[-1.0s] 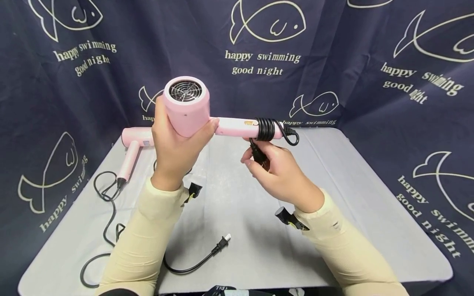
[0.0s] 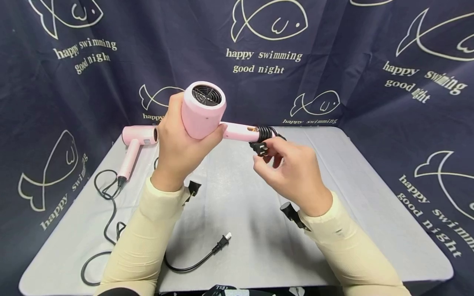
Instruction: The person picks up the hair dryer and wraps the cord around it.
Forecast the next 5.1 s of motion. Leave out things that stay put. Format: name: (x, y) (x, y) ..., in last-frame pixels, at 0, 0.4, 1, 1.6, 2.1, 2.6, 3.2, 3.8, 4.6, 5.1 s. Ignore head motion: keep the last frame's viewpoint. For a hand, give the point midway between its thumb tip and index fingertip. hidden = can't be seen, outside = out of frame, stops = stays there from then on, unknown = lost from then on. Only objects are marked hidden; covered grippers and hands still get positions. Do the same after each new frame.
pink hair dryer with coiled black cord: (211, 118) (209, 119) (229, 116) (303, 109) (319, 132) (316, 136) (324, 134) stops
white hair dryer with black cord: hidden hidden (167, 128) (167, 128) (167, 128) (167, 128) (167, 128) (176, 133) (178, 132) (192, 92)
left hand: (211, 110) (212, 117) (217, 116) (219, 121) (222, 125) (208, 118) (187, 122) (174, 153) (176, 152) (187, 124)
right hand: (265, 153) (261, 145) (269, 136) (321, 125) (337, 143) (338, 146) (322, 150) (316, 155) (321, 149) (321, 128)

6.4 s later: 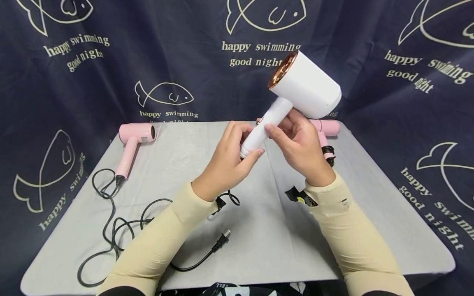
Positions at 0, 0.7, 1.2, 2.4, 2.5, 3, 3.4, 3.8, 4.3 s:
white hair dryer with black cord: (295, 95) (242, 126) (219, 117) (187, 118) (186, 119) (183, 121) (168, 108) (155, 98) (158, 103)
left hand: (263, 140) (233, 120) (218, 110) (185, 103) (185, 104) (184, 109) (172, 97) (160, 87) (162, 90)
right hand: (272, 120) (256, 149) (277, 123) (287, 129) (288, 128) (282, 129) (261, 143) (255, 160) (276, 148)

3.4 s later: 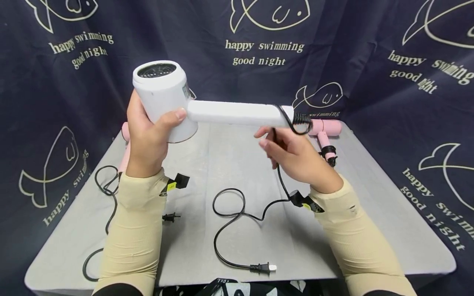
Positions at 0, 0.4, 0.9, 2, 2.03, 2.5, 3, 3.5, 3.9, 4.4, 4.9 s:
white hair dryer with black cord: (179, 104) (168, 95) (170, 99) (187, 122) (187, 122) (179, 115) (172, 103) (179, 103) (184, 112) (192, 126) (184, 118)
left hand: (178, 95) (167, 85) (169, 87) (187, 111) (186, 112) (178, 105) (171, 92) (178, 91) (184, 99) (191, 114) (182, 106)
right hand: (265, 142) (259, 158) (281, 146) (298, 128) (297, 128) (274, 139) (259, 148) (258, 150) (269, 149) (279, 153) (272, 145)

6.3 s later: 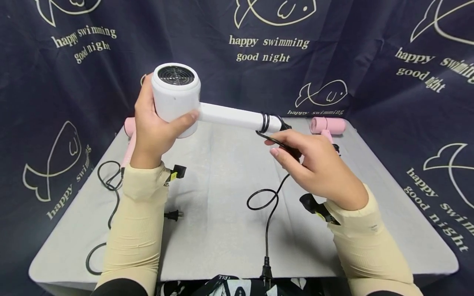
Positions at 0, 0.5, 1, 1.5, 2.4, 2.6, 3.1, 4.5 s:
white hair dryer with black cord: (190, 105) (200, 119) (194, 119) (184, 110) (181, 98) (184, 99) (189, 106) (185, 108)
left hand: (189, 91) (199, 107) (192, 107) (184, 99) (181, 86) (184, 86) (188, 93) (184, 99)
right hand: (275, 149) (284, 150) (277, 146) (259, 154) (260, 163) (262, 161) (266, 150) (261, 159)

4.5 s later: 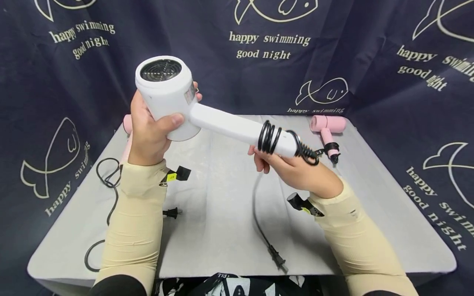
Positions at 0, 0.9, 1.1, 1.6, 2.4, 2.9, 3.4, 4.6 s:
white hair dryer with black cord: (184, 105) (185, 96) (193, 102) (204, 118) (194, 122) (192, 110) (194, 111) (199, 119)
left hand: (183, 96) (184, 83) (192, 88) (205, 106) (194, 110) (189, 97) (193, 99) (199, 106)
right hand: (261, 157) (267, 152) (275, 148) (285, 141) (278, 140) (265, 150) (282, 137) (288, 133)

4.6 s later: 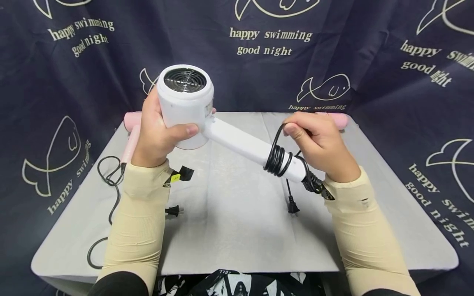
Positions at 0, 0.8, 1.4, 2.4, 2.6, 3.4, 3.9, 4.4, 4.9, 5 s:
white hair dryer with black cord: (199, 117) (188, 95) (207, 107) (197, 121) (191, 113) (191, 98) (198, 107) (204, 122) (196, 120) (194, 117)
left hand: (199, 104) (186, 81) (205, 94) (195, 106) (188, 99) (189, 83) (200, 95) (203, 109) (196, 107) (194, 105)
right hand: (289, 131) (260, 148) (279, 137) (275, 145) (267, 146) (263, 157) (269, 152) (272, 148) (262, 146) (258, 147)

